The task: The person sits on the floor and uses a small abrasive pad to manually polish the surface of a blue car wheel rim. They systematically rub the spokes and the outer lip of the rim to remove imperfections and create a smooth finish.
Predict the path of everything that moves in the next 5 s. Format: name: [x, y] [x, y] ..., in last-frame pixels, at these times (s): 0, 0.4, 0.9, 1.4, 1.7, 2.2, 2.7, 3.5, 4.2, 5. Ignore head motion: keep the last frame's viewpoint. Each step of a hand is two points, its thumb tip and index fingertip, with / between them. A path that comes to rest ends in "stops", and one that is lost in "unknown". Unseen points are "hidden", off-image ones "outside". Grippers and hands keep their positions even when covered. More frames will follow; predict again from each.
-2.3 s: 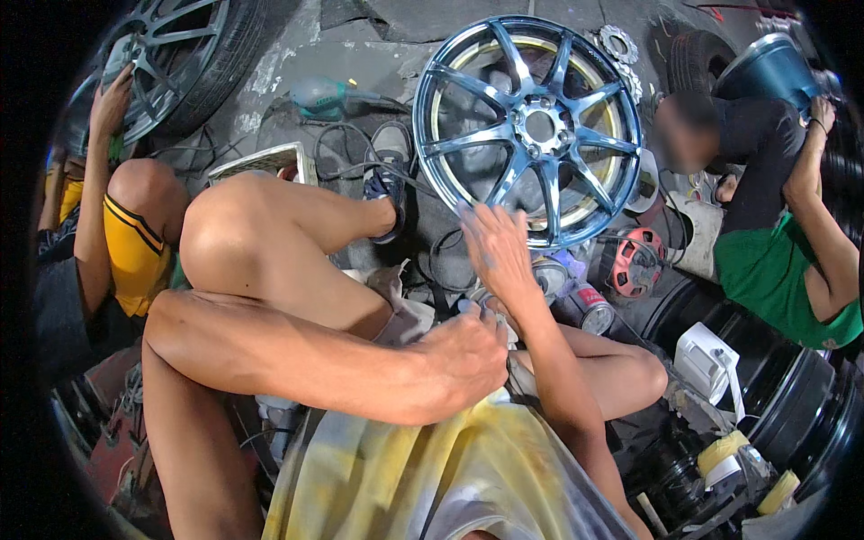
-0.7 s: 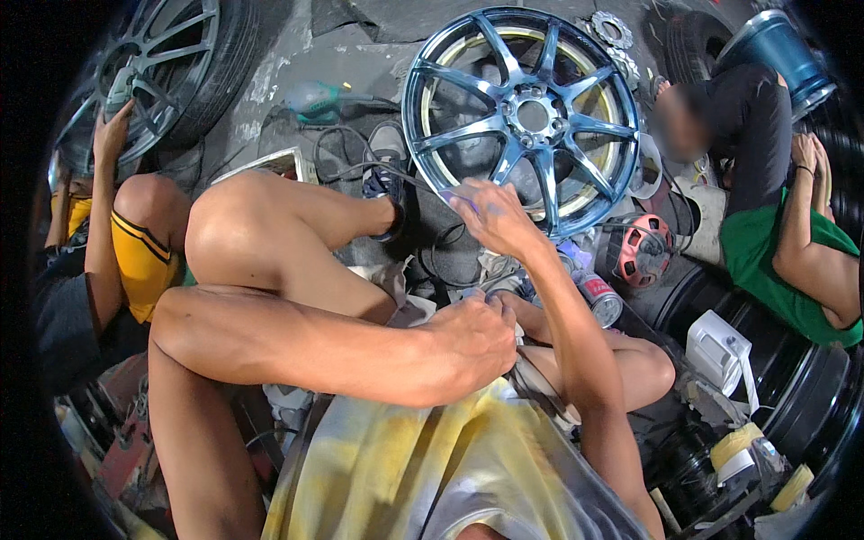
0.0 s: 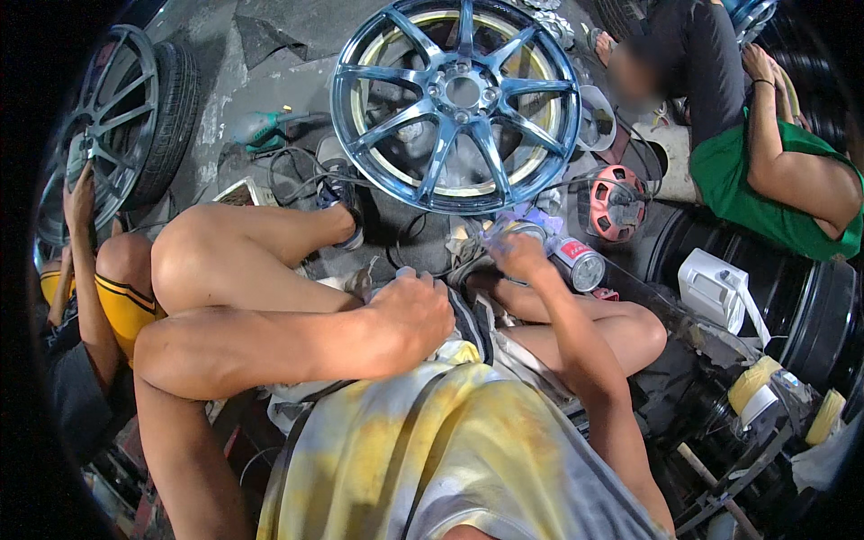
small purple abrasive pad: [489, 243] [534, 219] [553, 219] [437, 204] [435, 206] [421, 196] [406, 186] [414, 191] [391, 178] [421, 193]
left hand: [417, 329]/[422, 317] [413, 269]/[406, 245] [423, 230]/[423, 209] [356, 72]/[336, 66] [368, 59]/[344, 69] stops
right hand: [491, 256]/[499, 250] [525, 221]/[543, 213] [543, 220]/[553, 215] [437, 212]/[441, 201] [432, 214]/[431, 197] [423, 204]/[420, 196] [414, 194]/[413, 192] [412, 195]/[408, 191] [404, 192]/[399, 185] [420, 198]/[416, 193]

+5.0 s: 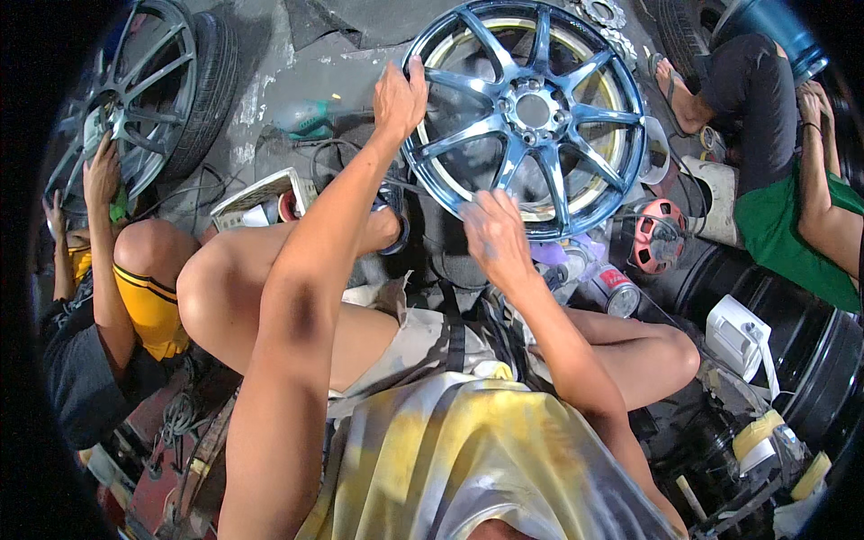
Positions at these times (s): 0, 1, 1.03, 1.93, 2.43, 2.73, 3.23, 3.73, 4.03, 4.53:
small purple abrasive pad: [471, 212] [472, 214] [472, 215] [475, 215] [459, 205] [460, 204] [460, 201] [461, 204] [449, 196] [467, 210]
right hand: [469, 217]/[466, 211] [469, 218]/[466, 212] [472, 222]/[469, 217] [477, 225]/[470, 217] [467, 213]/[466, 212] [461, 208]/[459, 206] [459, 206]/[456, 203] [462, 210]/[463, 210] [452, 204]/[449, 200] [460, 216]/[459, 213]

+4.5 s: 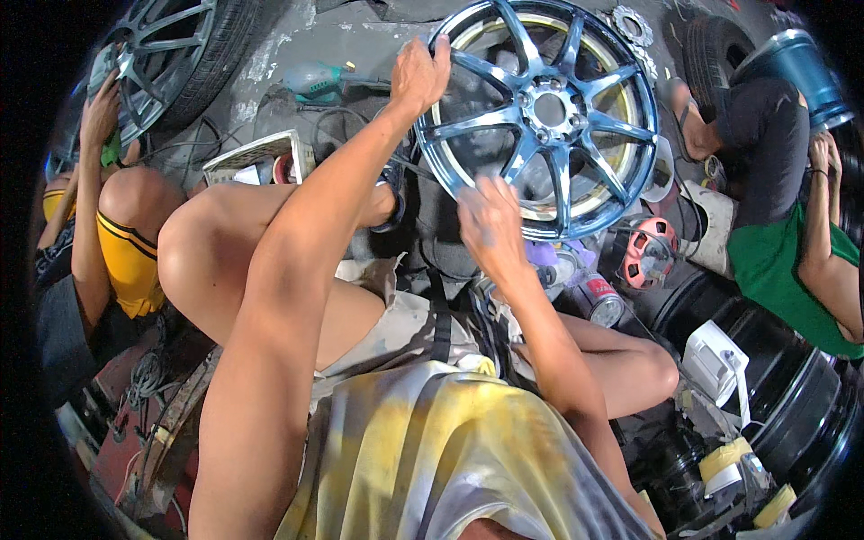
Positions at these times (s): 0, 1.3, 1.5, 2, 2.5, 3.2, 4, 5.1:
small purple abrasive pad: [468, 197] [555, 213] [543, 207] [522, 220] [516, 220] [497, 213] [494, 228] [451, 188]
left hand: [445, 37]/[426, 49] [445, 149]/[437, 148] [496, 211]/[482, 240] [408, 123]/[412, 99] [457, 221]/[471, 206] [435, 32]/[413, 42] [436, 34]/[419, 47] [436, 28]/[435, 56]
right hand: [460, 202]/[460, 199] [548, 206]/[558, 206] [533, 204]/[546, 202] [516, 217]/[527, 209] [506, 230]/[517, 213] [499, 237]/[499, 221] [497, 242]/[490, 224] [451, 195]/[446, 187]

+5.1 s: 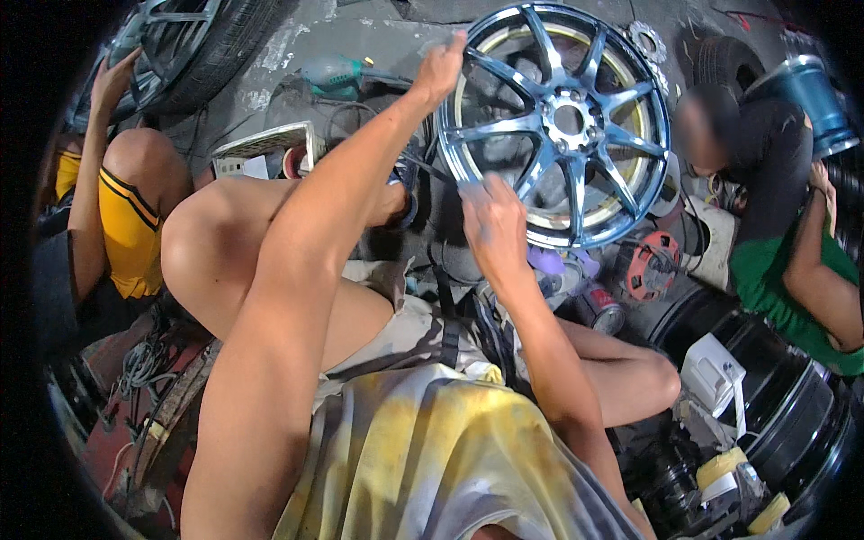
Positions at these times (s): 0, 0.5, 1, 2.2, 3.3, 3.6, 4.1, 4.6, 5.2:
small purple abrasive pad: [470, 190] [444, 119] [484, 191] [486, 239] [515, 240] [477, 272] [483, 267] [487, 221] [490, 226]
left hand: [462, 30]/[456, 58] [451, 34]/[451, 61] [459, 35]/[451, 57] [452, 29]/[443, 61] [448, 30]/[434, 69] [451, 35]/[435, 69] [452, 34]/[440, 71] [461, 33]/[444, 64] [458, 30]/[443, 61]
right hand: [469, 198]/[464, 189] [440, 135]/[442, 138] [486, 197]/[479, 190] [485, 247]/[487, 232] [515, 244]/[518, 236] [477, 283]/[487, 261] [478, 269]/[492, 258] [491, 236]/[495, 213] [498, 235]/[498, 233]

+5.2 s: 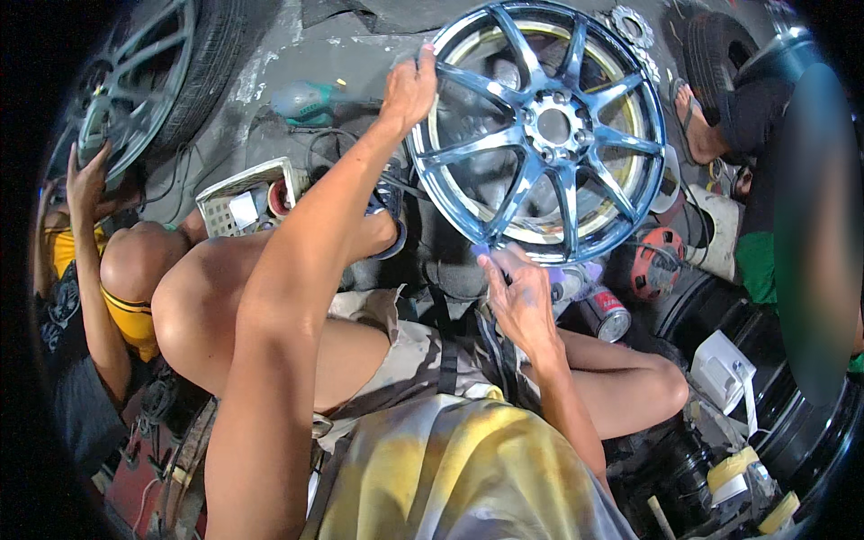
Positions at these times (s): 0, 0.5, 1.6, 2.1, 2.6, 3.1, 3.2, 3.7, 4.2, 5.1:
small purple abrasive pad: [482, 252] [459, 212] [470, 212] [519, 203] [480, 191] [464, 194] [462, 188] [468, 198] [460, 182] [467, 189]
right hand: [490, 262]/[491, 259] [459, 210]/[459, 217] [474, 215]/[462, 222] [527, 203]/[519, 205] [478, 204]/[480, 195] [464, 200]/[464, 196] [464, 195]/[465, 193] [467, 203]/[463, 201] [460, 184]/[455, 182] [469, 200]/[466, 199]

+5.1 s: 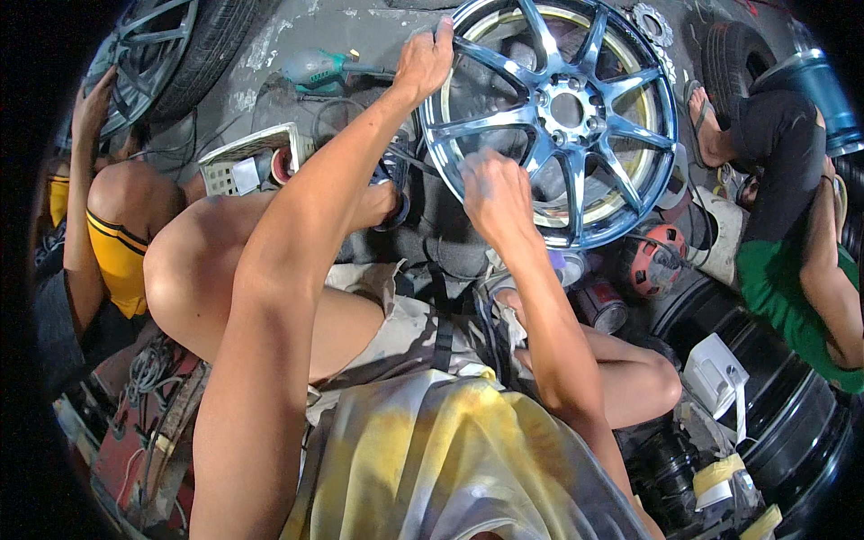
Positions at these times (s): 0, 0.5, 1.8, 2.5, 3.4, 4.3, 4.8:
small purple abrasive pad: [473, 165] [462, 177] [466, 164] [467, 168] [462, 165] [461, 171] [471, 184]
right hand: [474, 175]/[471, 174] [467, 180]/[454, 169] [463, 163]/[461, 159] [466, 166]/[465, 165] [472, 177]/[464, 165] [468, 180]/[459, 169] [478, 185]/[467, 173]

